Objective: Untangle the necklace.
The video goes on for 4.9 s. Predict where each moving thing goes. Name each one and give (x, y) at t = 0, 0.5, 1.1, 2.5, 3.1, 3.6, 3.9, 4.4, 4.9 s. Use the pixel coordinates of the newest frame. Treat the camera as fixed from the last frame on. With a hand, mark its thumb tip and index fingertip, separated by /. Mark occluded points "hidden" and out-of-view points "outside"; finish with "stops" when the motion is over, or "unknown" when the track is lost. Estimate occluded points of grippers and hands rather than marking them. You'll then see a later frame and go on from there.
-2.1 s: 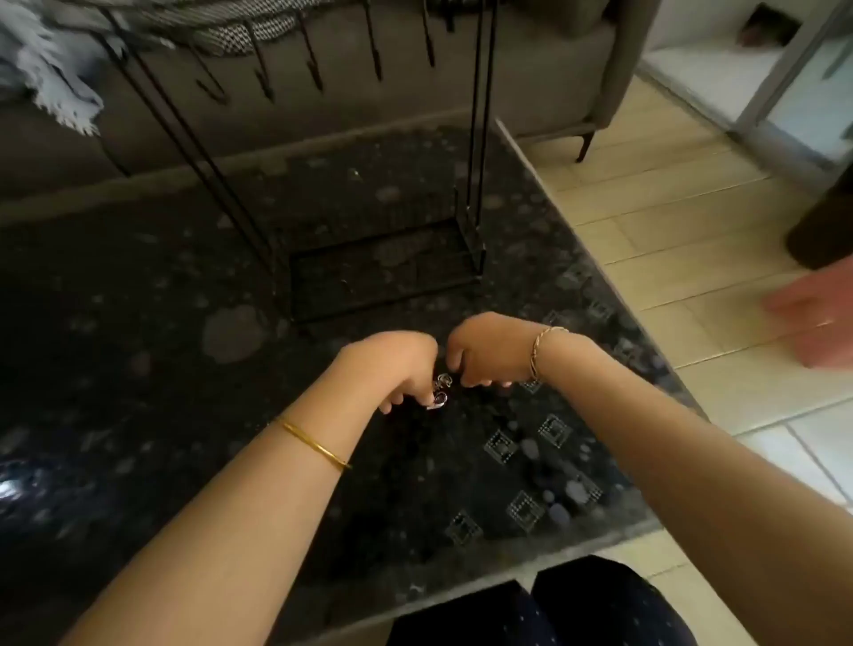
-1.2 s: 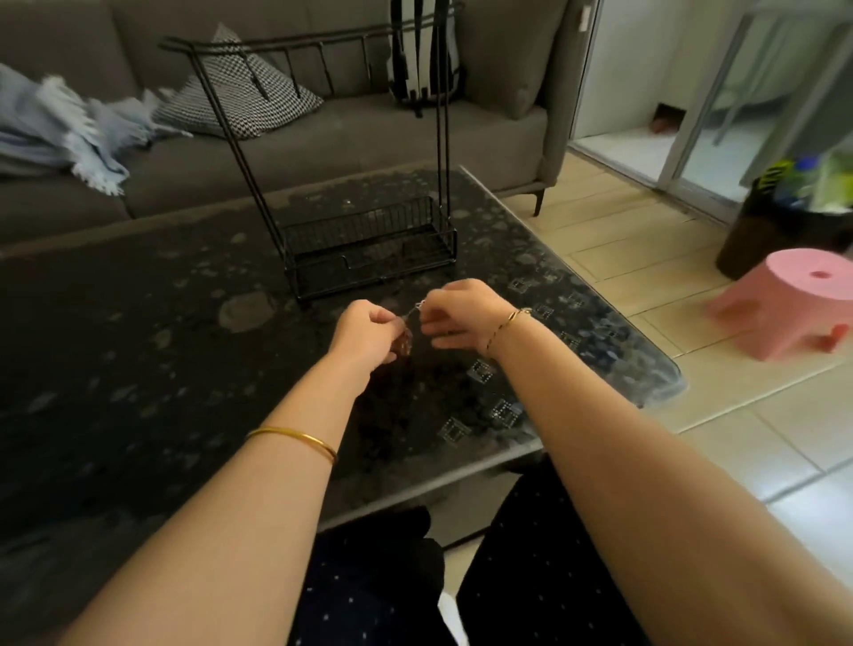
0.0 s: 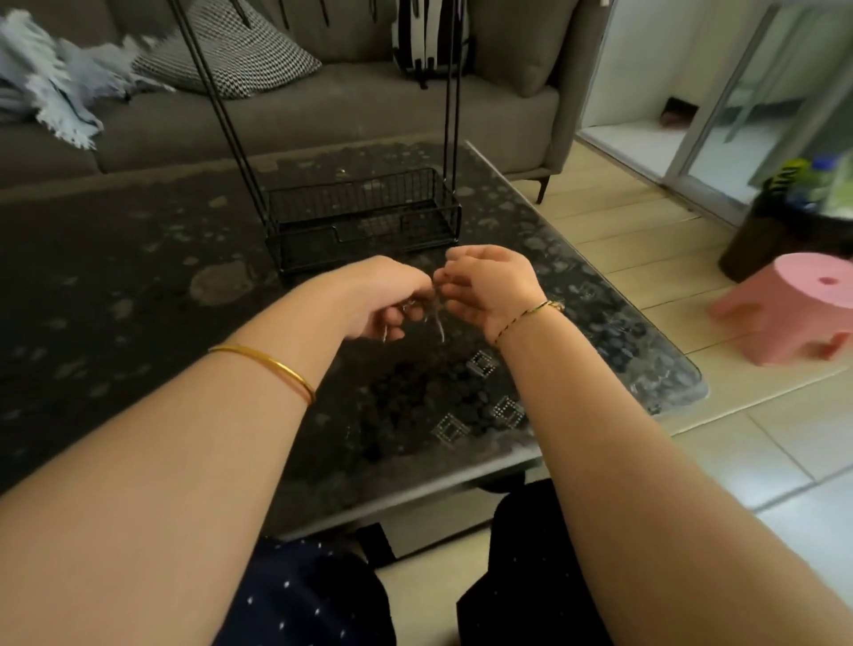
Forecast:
tangled silver necklace: (429, 309) (401, 310) (379, 318) (368, 313) (383, 302) (368, 297) (368, 288) (374, 292) (362, 286)
left hand: (430, 289)/(438, 303) (398, 315)/(412, 314) (374, 315)/(383, 310) (365, 290)/(373, 294) (376, 287)/(381, 293) (363, 271)/(372, 278) (354, 276)/(372, 281) (361, 286)/(367, 290) (335, 277)/(347, 279)
right hand: (450, 266)/(443, 255) (423, 290)/(415, 277) (415, 302)/(405, 291) (369, 298)/(372, 306) (390, 277)/(390, 281) (376, 287)/(371, 286) (380, 286)/(377, 288) (390, 281)/(385, 286) (395, 289)/(394, 296)

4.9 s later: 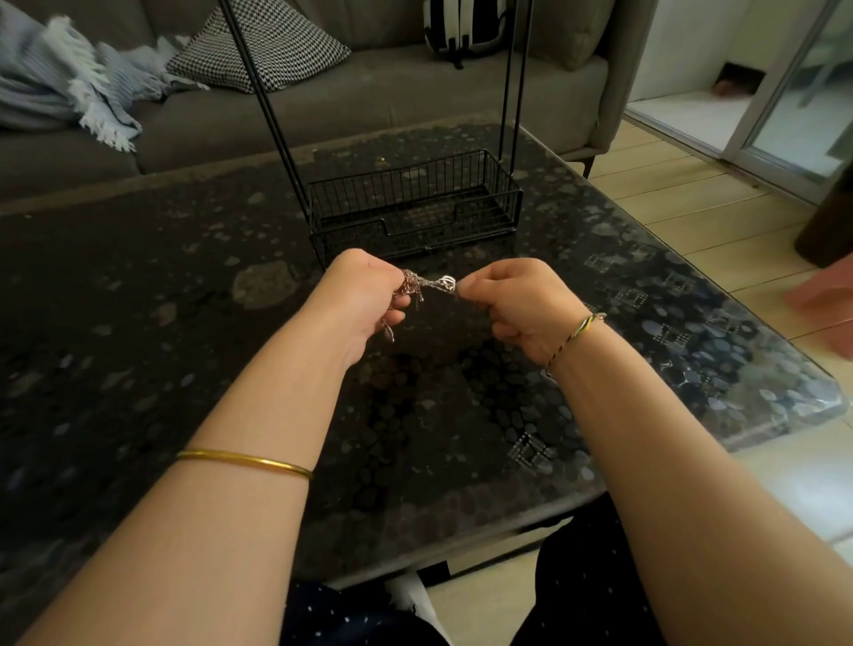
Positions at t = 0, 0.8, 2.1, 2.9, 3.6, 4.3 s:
tangled silver necklace: (421, 284) (456, 291) (414, 292) (432, 293) (442, 291) (431, 316)
left hand: (391, 275)/(406, 276) (441, 297)/(457, 294) (393, 256)/(407, 259) (414, 278)/(428, 281) (441, 289)/(447, 290) (436, 288)/(448, 288)
right hand: (458, 287)/(458, 294) (474, 261)/(473, 266) (437, 280)/(434, 303) (464, 272)/(469, 277) (448, 261)/(456, 276) (449, 276)/(455, 278)

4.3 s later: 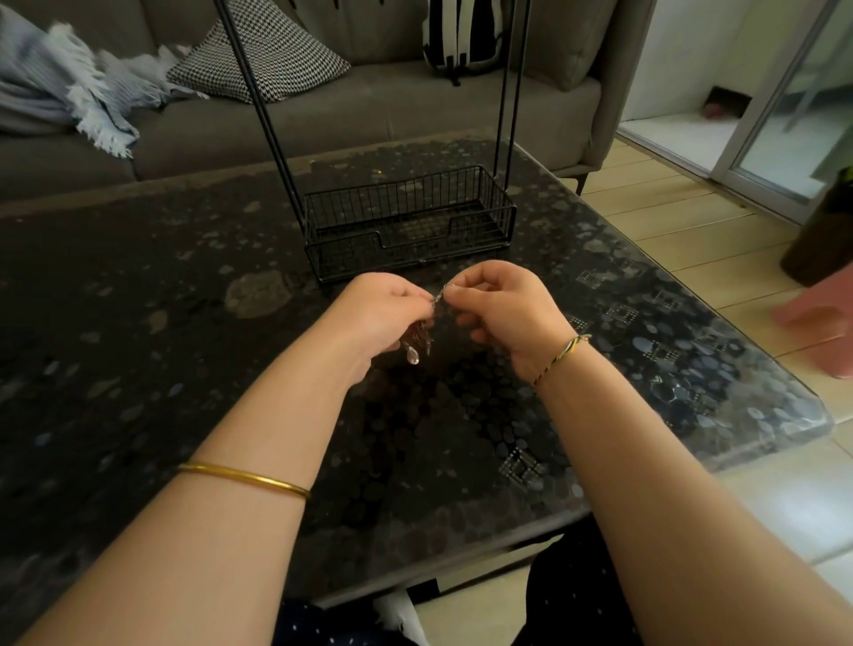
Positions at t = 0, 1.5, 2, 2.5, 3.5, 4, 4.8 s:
tangled silver necklace: (424, 329) (444, 312) (436, 324) (429, 323) (452, 331) (434, 331) (425, 329)
left hand: (429, 301)/(441, 301) (405, 274)/(416, 271) (401, 262)/(413, 289) (392, 289)/(407, 296) (423, 302)/(433, 309) (407, 287)/(421, 298) (393, 271)/(412, 281)
right hand: (443, 290)/(449, 292) (454, 292)/(454, 296) (437, 311)/(440, 312) (422, 308)/(423, 319) (450, 270)/(452, 308) (436, 290)/(455, 300) (419, 296)/(425, 308)

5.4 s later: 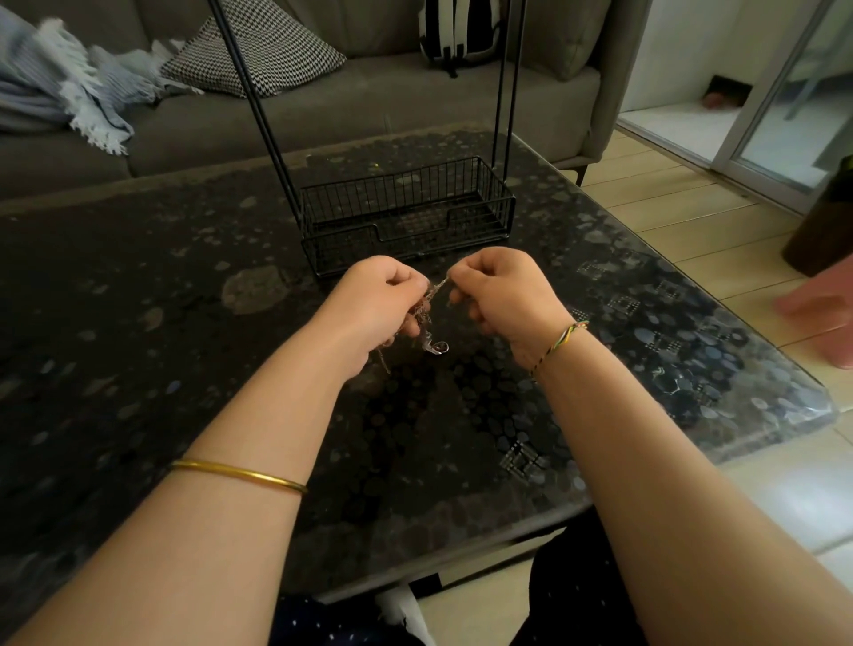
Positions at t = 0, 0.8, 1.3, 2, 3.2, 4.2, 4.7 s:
tangled silver necklace: (428, 316) (429, 326) (425, 332) (428, 329) (416, 280) (437, 313) (444, 306)
left hand: (421, 275)/(433, 284) (415, 281)/(426, 287) (419, 277)/(428, 279) (424, 302)/(422, 280) (406, 264)/(411, 246) (405, 301)/(425, 286) (437, 286)/(444, 289)
right hand: (454, 265)/(448, 279) (441, 291)/(433, 300) (420, 293)/(426, 297) (440, 282)/(438, 290) (429, 316)/(420, 311) (490, 252)/(484, 251) (501, 261)/(494, 256)

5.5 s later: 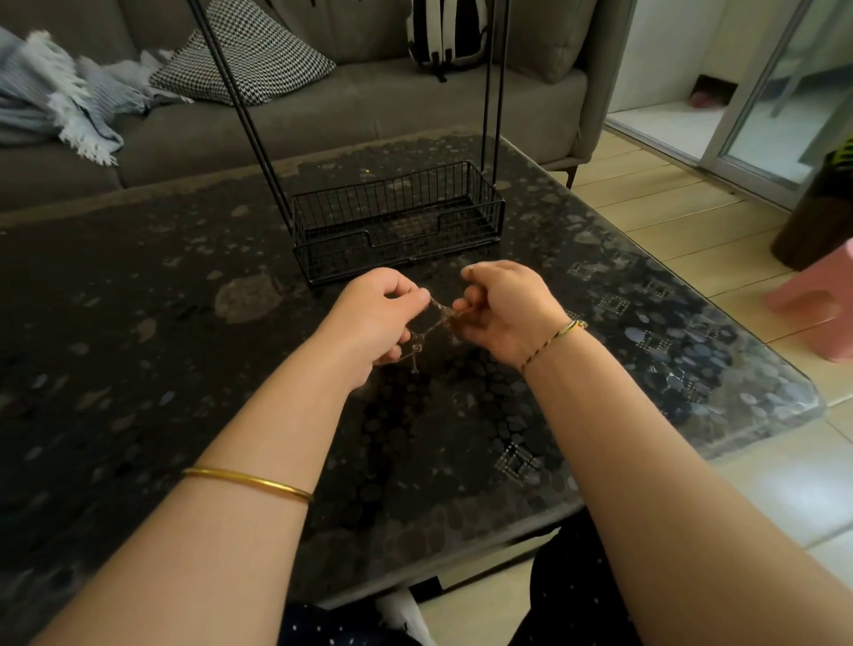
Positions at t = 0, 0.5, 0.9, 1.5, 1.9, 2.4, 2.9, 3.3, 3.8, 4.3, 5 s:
left hand: (422, 288)/(426, 300) (433, 286)/(435, 297) (435, 303)/(438, 304) (411, 322)/(419, 298) (398, 306)/(413, 304) (431, 301)/(437, 300) (423, 284)/(426, 290) (419, 285)/(424, 287) (433, 287)/(437, 283) (419, 283)/(422, 286) (417, 274)/(417, 274)
right hand: (463, 274)/(455, 272) (435, 324)/(426, 308) (438, 344)/(429, 335) (435, 324)/(433, 325) (440, 320)/(444, 320) (432, 306)/(433, 307) (430, 293)/(428, 303) (434, 291)/(431, 300) (439, 279)/(436, 297) (434, 277)/(429, 292) (434, 277)/(431, 283)

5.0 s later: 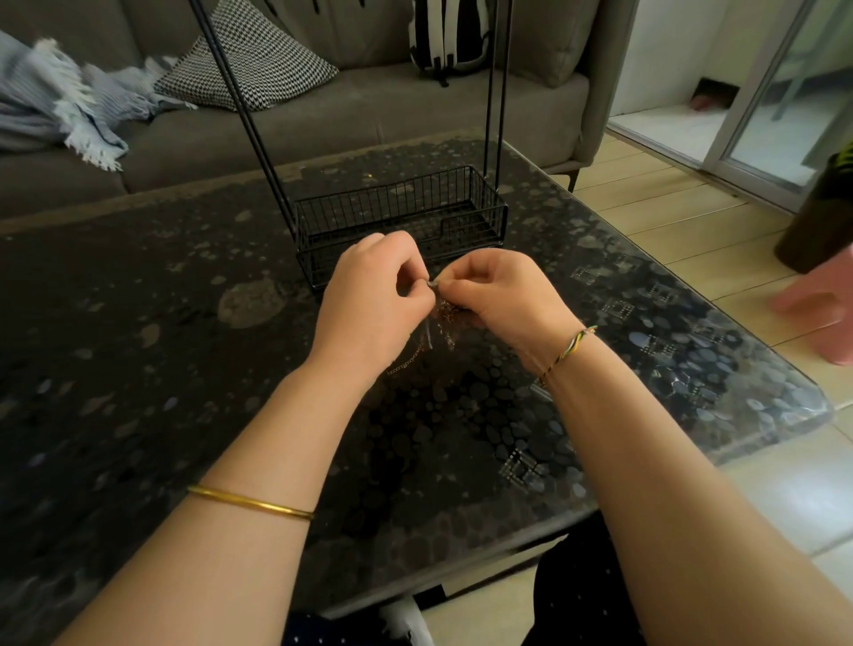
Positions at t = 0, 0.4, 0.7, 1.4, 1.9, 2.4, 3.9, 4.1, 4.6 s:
left hand: (420, 279)/(420, 280) (421, 279)/(422, 280) (423, 288)/(427, 285) (425, 289)/(429, 287) (413, 289)/(415, 283) (418, 285)/(420, 280) (417, 281)/(430, 288) (408, 291)/(422, 288) (401, 271)/(415, 273)
right hand: (438, 283)/(434, 288) (437, 280)/(439, 282) (443, 276)/(437, 277) (431, 283)/(427, 281) (429, 285)/(425, 284) (418, 288)/(420, 288) (442, 283)/(445, 282) (436, 291)/(431, 284) (435, 295)/(431, 291)

